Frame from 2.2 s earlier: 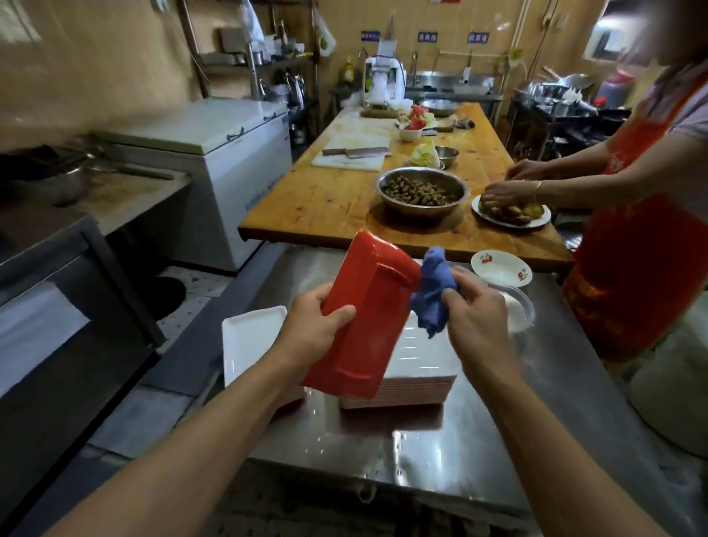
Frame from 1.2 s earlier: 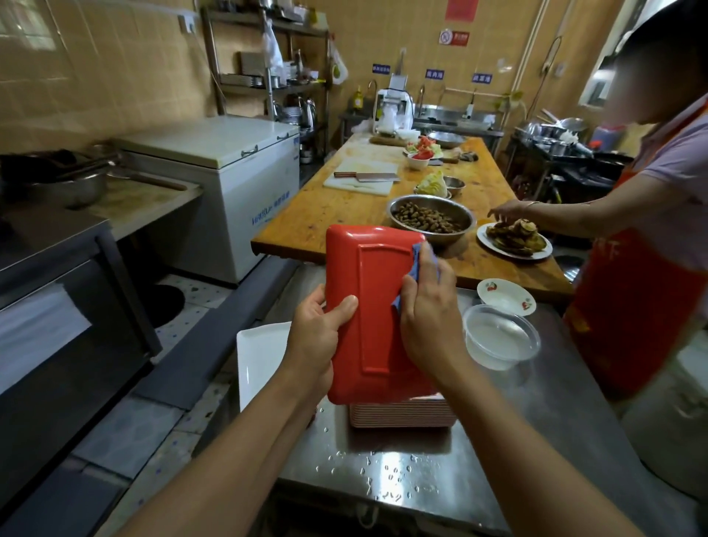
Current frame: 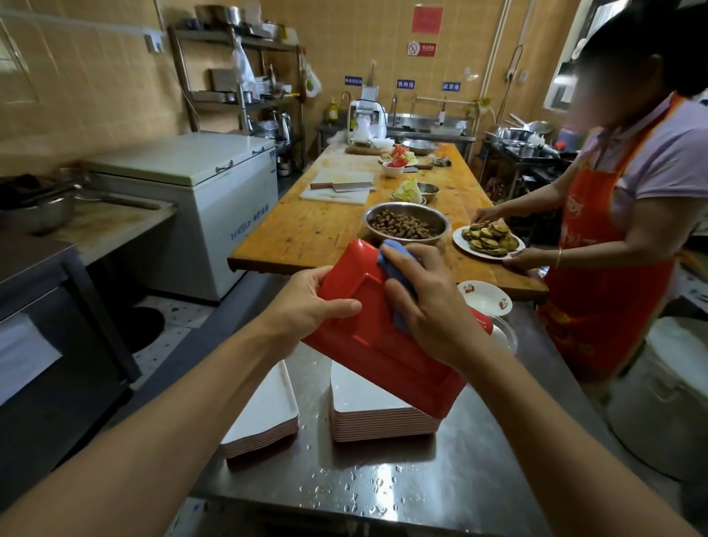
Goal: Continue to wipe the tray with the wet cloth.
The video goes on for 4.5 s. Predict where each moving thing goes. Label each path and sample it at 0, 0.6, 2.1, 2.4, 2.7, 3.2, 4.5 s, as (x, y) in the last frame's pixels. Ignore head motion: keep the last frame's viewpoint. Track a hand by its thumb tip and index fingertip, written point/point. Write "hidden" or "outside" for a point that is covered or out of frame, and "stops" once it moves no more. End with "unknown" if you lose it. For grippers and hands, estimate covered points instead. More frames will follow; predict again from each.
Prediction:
blue cloth: (395, 271) (417, 290) (367, 318) (358, 333) (347, 329) (344, 362) (398, 354)
red and white rectangular tray: (389, 330) (361, 316) (302, 331) (285, 348) (241, 333) (251, 384) (252, 384)
left hand: (366, 304)/(364, 277) (322, 302)/(326, 283) (246, 319)/(260, 314) (224, 339)/(239, 336) (212, 328)/(219, 317) (245, 432)/(252, 421) (336, 376)/(324, 373)
right hand: (386, 274)/(383, 238) (422, 291)/(415, 260) (368, 314)/(366, 292) (358, 327)/(352, 324) (350, 323)/(349, 318) (344, 352)/(343, 342) (397, 347)/(401, 334)

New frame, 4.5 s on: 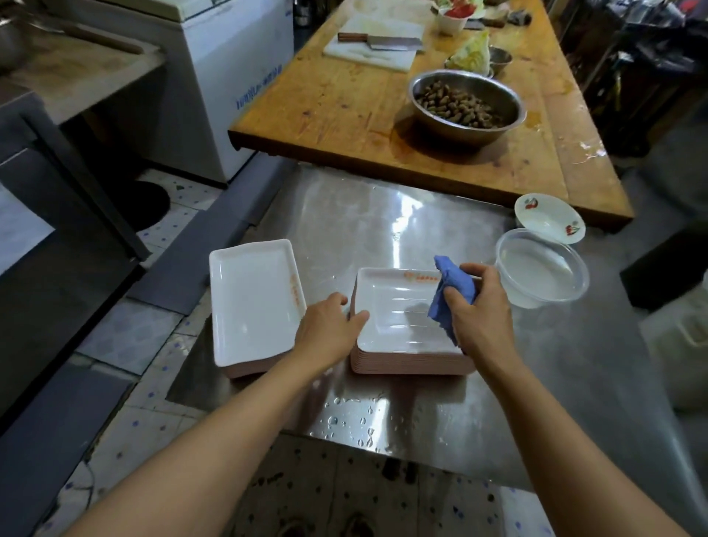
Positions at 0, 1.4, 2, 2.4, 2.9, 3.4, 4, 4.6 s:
blue cloth: (450, 292) (446, 279) (369, 296) (378, 342) (464, 327) (403, 282) (374, 340) (474, 344)
red and white rectangular tray: (412, 312) (415, 308) (429, 312) stops
left hand: (363, 307)/(346, 298) (357, 311)/(361, 315) (358, 310)/(372, 295) (357, 301)/(367, 285) (360, 315)/(369, 288) (362, 314)/(368, 283) (354, 310)/(366, 282) (357, 317)/(354, 283)
right hand: (450, 284)/(459, 267) (456, 284)/(449, 281) (379, 304)/(368, 292) (392, 343)/(369, 328) (484, 336)/(470, 343) (408, 289)/(406, 285) (391, 347)/(363, 331) (495, 349)/(473, 341)

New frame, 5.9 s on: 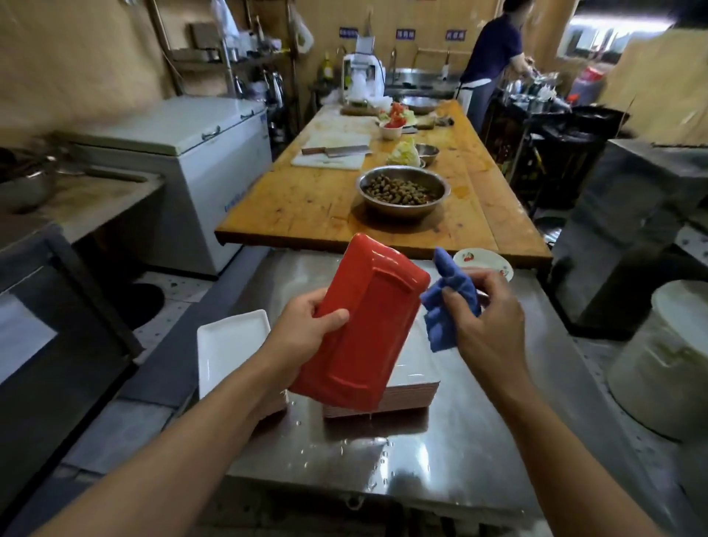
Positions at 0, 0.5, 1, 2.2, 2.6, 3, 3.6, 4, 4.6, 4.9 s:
blue cloth: (447, 299) (317, 269) (352, 282) (411, 279) (344, 251) (407, 261) (341, 301) (315, 279) (325, 302) (330, 330)
red and white rectangular tray: (363, 323) (320, 338) (314, 282) (352, 297) (357, 306) (344, 288) (362, 283) (316, 305) (240, 341) (215, 318)
left hand: (348, 313)/(356, 296) (302, 315)/(311, 298) (283, 271)/(285, 252) (338, 273)/(341, 232) (328, 277)/(333, 237) (296, 267)/(302, 249) (302, 263)/(327, 274) (257, 283)/(273, 284) (172, 328)/(186, 331) (199, 329)/(198, 326)
right hand: (445, 285)/(449, 277) (319, 264)/(314, 223) (350, 278)/(371, 228) (386, 279)/(395, 240) (342, 254)/(333, 220) (405, 267)/(395, 232) (322, 332)/(322, 289) (300, 289)/(304, 245) (321, 302)/(331, 297) (326, 322)/(327, 322)

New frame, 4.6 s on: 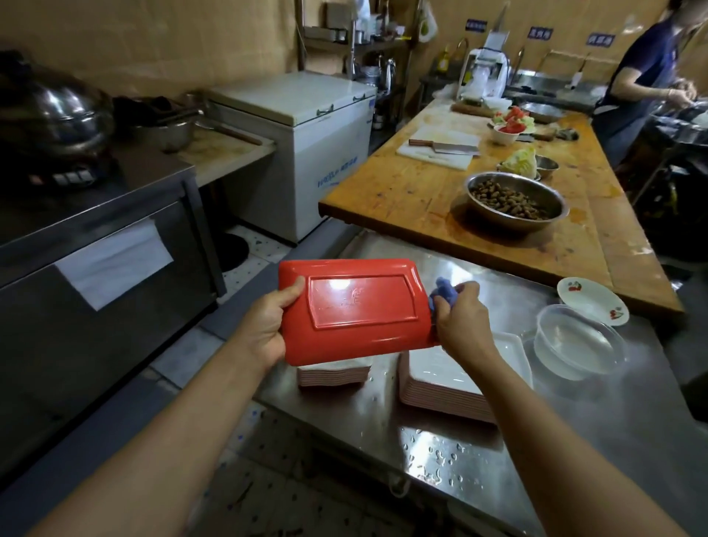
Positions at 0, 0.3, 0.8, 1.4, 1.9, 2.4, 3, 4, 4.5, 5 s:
blue cloth: (442, 295) (444, 322) (450, 345) (466, 357) (493, 350) (533, 364) (568, 378) (659, 356) (663, 353) (628, 345)
red and white rectangular tray: (356, 309) (335, 282) (334, 333) (333, 324) stops
red and white rectangular tray: (454, 368) (454, 368) (454, 368) (454, 368) (454, 368) (465, 351) (472, 335) (630, 284) (658, 284) (576, 285)
left hand: (312, 281)/(322, 286) (328, 288)/(326, 285) (343, 354)/(349, 346) (357, 371)/(346, 346) (415, 349)/(402, 340) (409, 351)/(409, 344) (415, 336)/(418, 320) (548, 293)/(554, 271) (566, 293)/(575, 267) (492, 294)/(493, 271)
right hand: (440, 293)/(449, 291) (441, 314)/(443, 313) (443, 332)/(448, 331) (460, 348)/(463, 344) (486, 325)/(492, 337) (529, 351)/(534, 348) (567, 355)/(573, 360) (658, 342)/(663, 342) (662, 341)/(667, 338) (623, 332)/(632, 327)

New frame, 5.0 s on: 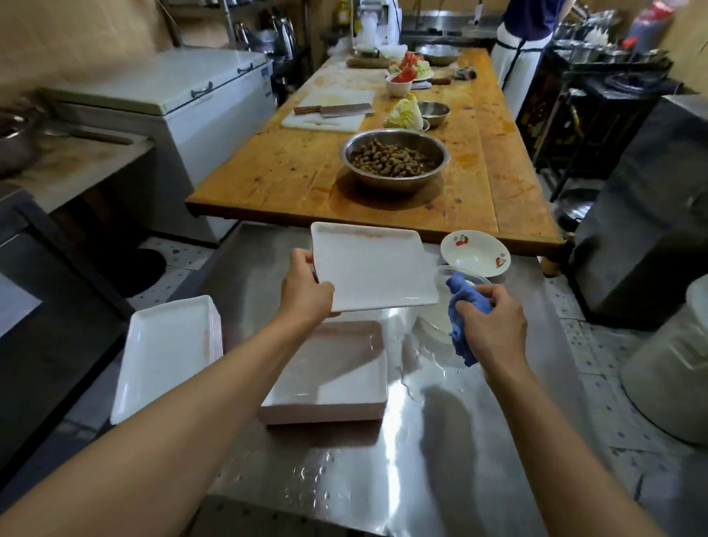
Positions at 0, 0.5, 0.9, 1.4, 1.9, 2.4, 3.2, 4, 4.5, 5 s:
blue cloth: (465, 312) (370, 337) (361, 350) (354, 342) (355, 336) (272, 335) (262, 378) (316, 381) (324, 329) (327, 382)
red and white rectangular tray: (372, 267) (292, 342) (301, 359) (304, 362) (299, 360) (309, 359) (319, 363) (319, 360) stops
left hand: (325, 284)/(318, 259) (241, 352)/(239, 334) (252, 364)/(254, 351) (251, 369)/(261, 353) (251, 370)/(253, 366) (254, 373)/(247, 374) (246, 368)/(260, 351) (259, 353)/(263, 329) (257, 355)/(268, 329) (258, 353)/(269, 335)
right hand: (460, 299)/(466, 291) (367, 318)/(370, 316) (357, 333)/(368, 332) (348, 339)/(358, 339) (356, 340)/(360, 331) (280, 333)/(278, 335) (267, 389)/(260, 371) (332, 401)/(318, 386) (325, 352)/(326, 333) (342, 397)/(326, 383)

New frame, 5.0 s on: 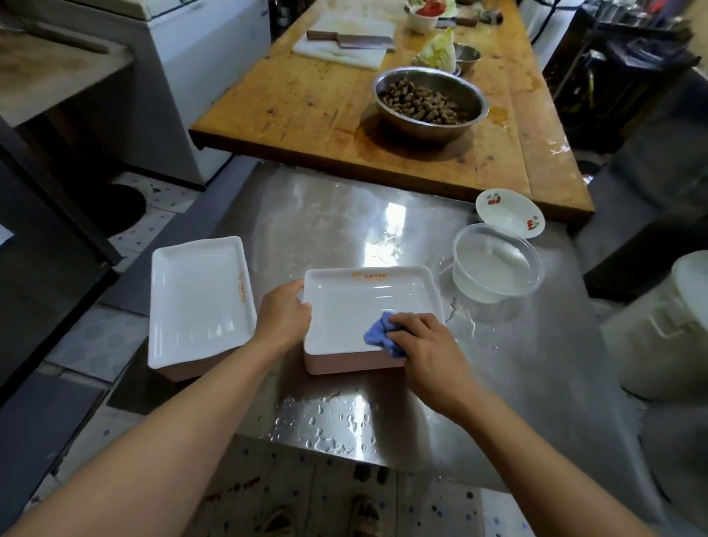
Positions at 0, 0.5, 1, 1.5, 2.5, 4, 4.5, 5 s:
blue cloth: (384, 333) (455, 316) (470, 309) (484, 293) (326, 158) (485, 233) (508, 230) (483, 273)
red and white rectangular tray: (372, 309) (372, 309) (378, 312) (398, 274) (334, 323) (469, 323) (408, 255) (418, 232)
left hand: (303, 300)/(311, 283) (385, 338)/(377, 297) (370, 348)/(383, 344) (372, 265)/(368, 270) (300, 252)/(315, 249) (448, 287)/(454, 207) (356, 247)/(350, 179) (365, 205)/(362, 193)
right hand: (402, 349)/(381, 335) (470, 331)/(455, 313) (478, 315)/(466, 312) (488, 287)/(490, 291) (320, 198)/(330, 127) (491, 247)/(503, 133) (512, 248)/(519, 168) (487, 308)/(496, 228)

